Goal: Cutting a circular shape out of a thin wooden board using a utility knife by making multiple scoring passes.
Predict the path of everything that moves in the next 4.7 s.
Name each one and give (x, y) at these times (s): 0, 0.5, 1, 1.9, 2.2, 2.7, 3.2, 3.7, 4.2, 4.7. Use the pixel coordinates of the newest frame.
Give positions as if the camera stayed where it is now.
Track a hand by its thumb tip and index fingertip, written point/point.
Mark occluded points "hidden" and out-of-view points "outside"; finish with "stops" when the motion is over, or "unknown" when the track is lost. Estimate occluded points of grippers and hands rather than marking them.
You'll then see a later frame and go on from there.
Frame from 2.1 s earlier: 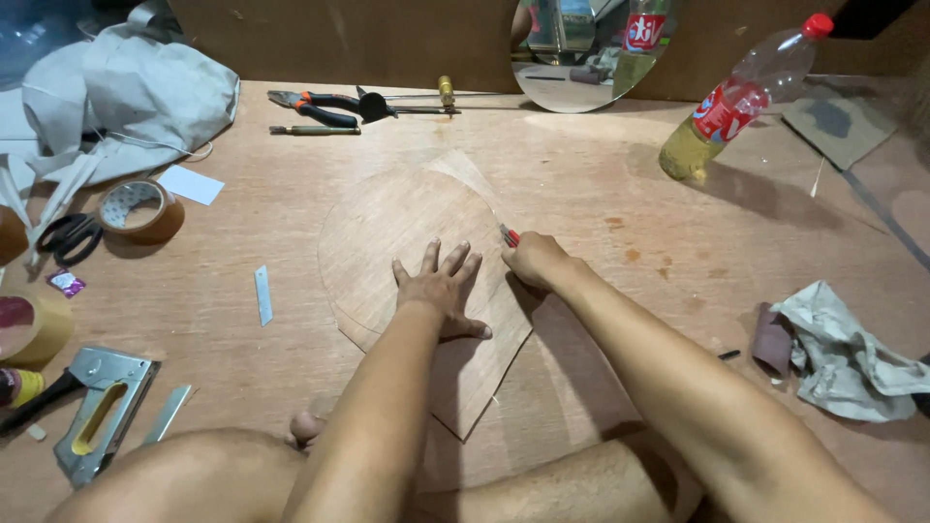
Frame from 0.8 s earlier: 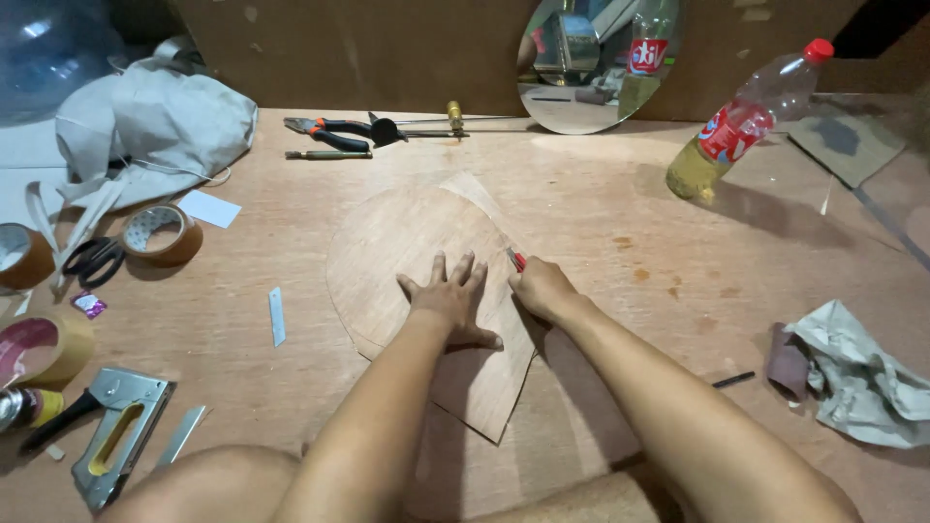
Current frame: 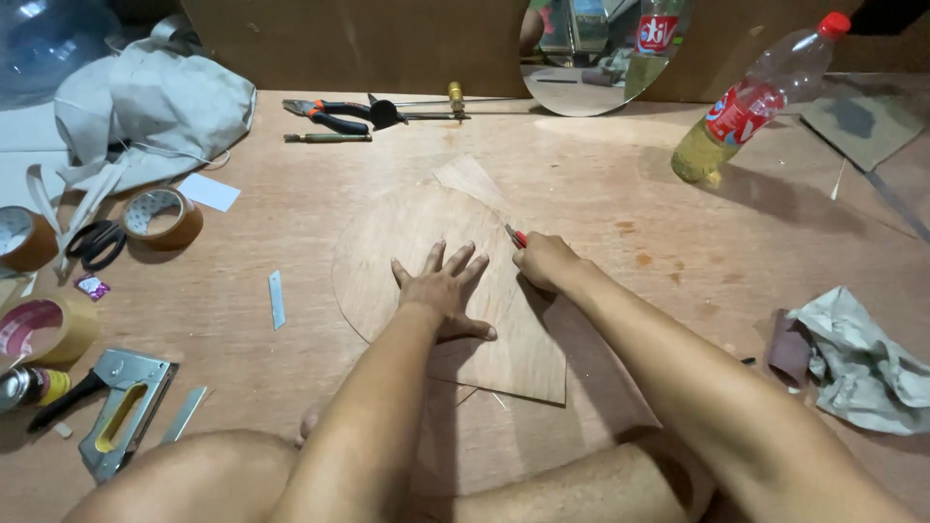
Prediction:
thin plywood board with scored circle: (443, 283) (447, 278) (444, 275) (448, 266) (449, 269) (451, 265) (453, 265) (452, 261) (451, 257) hidden
red utility knife: (522, 241) (524, 248) (522, 244) (522, 239) (529, 256) (525, 243) (536, 264) (548, 232) (530, 238) (532, 246)
left hand: (492, 330)/(486, 257) (499, 325)/(486, 252) (504, 310)/(483, 244) (502, 314)/(480, 248) (503, 315)/(482, 249) (511, 311)/(483, 246) (509, 310)/(483, 246) (504, 320)/(480, 248) (509, 323)/(481, 248) unknown
right hand: (520, 254)/(528, 253) (528, 262)/(534, 260) (523, 261)/(530, 259) (520, 255)/(531, 250) (524, 274)/(534, 271) (524, 261)/(534, 255) (536, 279)/(541, 277) (541, 252)/(552, 255) (524, 250)/(535, 252) (528, 259)/(539, 260)

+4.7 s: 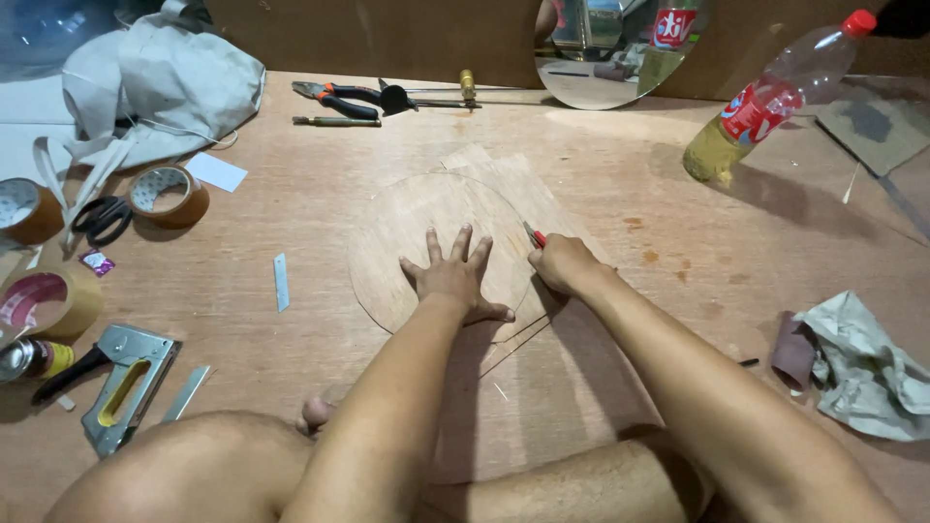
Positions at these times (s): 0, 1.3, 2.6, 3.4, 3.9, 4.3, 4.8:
red utility knife: (539, 241) (548, 250) (556, 258) (552, 246) (556, 268) (558, 250) (565, 268)
right hand: (535, 255)/(546, 256) (538, 267)/(551, 268) (547, 275)/(560, 274) (548, 266)/(558, 261) (547, 285)/(558, 283) (550, 267)/(566, 261) (555, 284)/(567, 283)

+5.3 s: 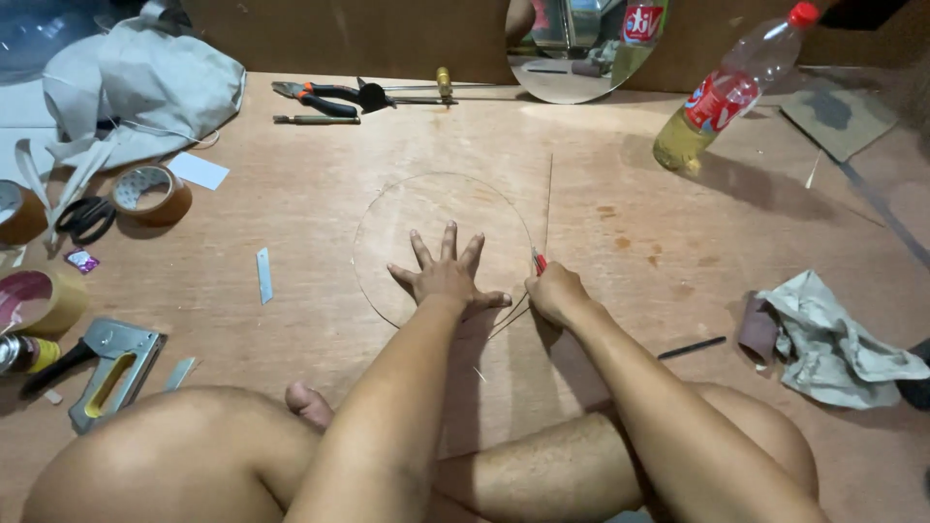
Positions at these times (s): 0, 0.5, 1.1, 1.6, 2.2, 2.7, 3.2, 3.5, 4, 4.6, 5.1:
thin plywood board with scored circle: (452, 232) (444, 230) (446, 233) (445, 231) (447, 235) (458, 232) (462, 199) (500, 238) (497, 245) (426, 239) (456, 265)
red utility knife: (541, 264) (537, 252) (537, 273) (534, 287) (544, 312) (570, 265) (622, 258) (614, 258) (601, 259) (586, 261) (592, 251)
left hand: (504, 296)/(478, 237) (508, 285)/(473, 230) (506, 288)/(473, 232) (507, 286)/(473, 232) (510, 290)/(474, 234) (405, 251)/(350, 257) (366, 171)/(356, 188) (410, 173)/(413, 196) (443, 203)/(416, 211) (462, 247)/(423, 206) (466, 308)/(490, 249)
right hand: (530, 282)/(543, 282) (528, 266)/(541, 265) (523, 293)/(537, 293) (516, 301)/(531, 305) (533, 335)/(540, 344) (556, 270)/(550, 259) (604, 241)/(608, 238) (648, 209)/(632, 226) (602, 223)/(590, 230) (574, 271)/(596, 256) (582, 258)/(585, 262)

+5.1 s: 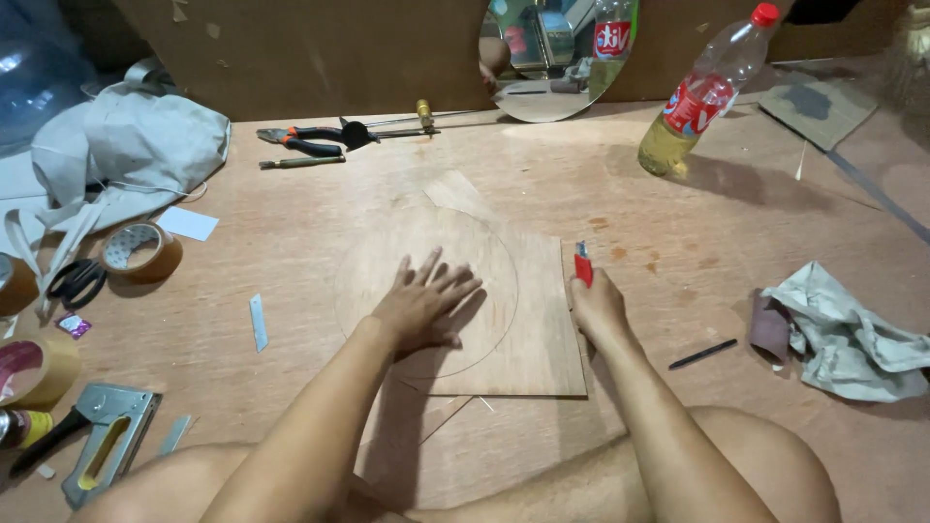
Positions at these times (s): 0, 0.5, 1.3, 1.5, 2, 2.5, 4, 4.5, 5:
thin plywood board with scored circle: (448, 302) (443, 270) (441, 271) (443, 269) (441, 269) (439, 270) (436, 271) (427, 270) (436, 284)
red utility knife: (584, 273) (578, 278) (571, 277) (570, 274) (567, 275) (563, 276) (562, 279) (563, 273) (562, 270)
left hand: (461, 345)/(480, 283) (463, 312)/(443, 245) (479, 340)/(461, 279) (483, 343)/(462, 279) (481, 343)/(461, 278) (483, 345)/(461, 279) (483, 347)/(461, 281) (473, 330)/(450, 268) (477, 335)/(459, 276)
right hand: (574, 282)/(579, 285) (565, 286)/(568, 280) (558, 284)/(558, 283) (558, 284)/(559, 281) (556, 287)/(556, 283) (555, 290)/(554, 286) (557, 292)/(557, 288) (546, 290)/(545, 291) (554, 276)/(548, 292)

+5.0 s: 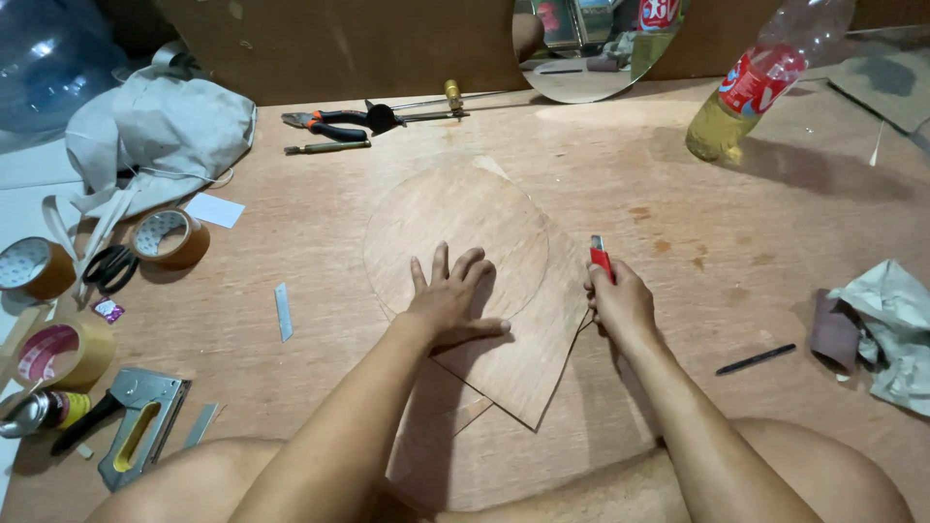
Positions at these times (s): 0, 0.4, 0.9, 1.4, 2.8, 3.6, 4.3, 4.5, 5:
thin plywood board with scored circle: (468, 276) (454, 268) stops
red utility knife: (602, 263) (558, 288) (584, 275) (549, 205) (557, 226) (539, 213) (537, 219) (538, 222) (542, 237)
left hand: (510, 330)/(491, 268) (508, 318)/(494, 259) (519, 333)/(515, 273) (524, 335)/(518, 273) (522, 332)/(495, 257) stops
right hand: (593, 270)/(585, 286) (591, 272)/(588, 268) (565, 294)/(582, 292) (546, 216)/(547, 221) (549, 238)/(562, 245) (534, 224)/(548, 228) (531, 232)/(548, 235) (528, 233)/(547, 240) (536, 250)/(551, 256)

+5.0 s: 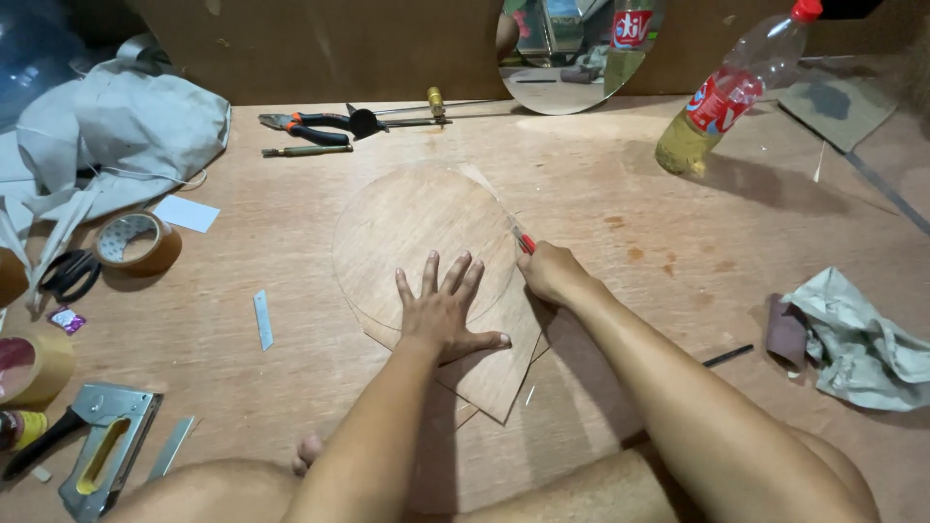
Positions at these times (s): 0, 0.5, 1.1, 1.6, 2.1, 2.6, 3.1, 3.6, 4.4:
thin plywood board with scored circle: (436, 273) (438, 267) (453, 273) (454, 276) (454, 270) (461, 277) (457, 272) (453, 270) (461, 265)
red utility knife: (526, 244) (524, 240) (523, 230) (537, 253) (539, 263) (538, 252) (542, 270) (536, 265) (549, 267)
left hand: (508, 337)/(482, 262) (523, 317)/(481, 252) (511, 338)/(495, 271) (512, 334)/(490, 266) (525, 316)/(480, 258) (510, 344)/(496, 280) (504, 333)/(488, 274) (510, 322)/(482, 268) (513, 325)/(491, 272)
right hand: (521, 257)/(535, 262) (514, 258)/(532, 257) (520, 249)/(536, 244) (534, 271)/(547, 271) (537, 278)/(549, 281) (533, 267)/(551, 267) (539, 289)/(553, 289) (527, 281)/(548, 283) (544, 287)/(560, 287)

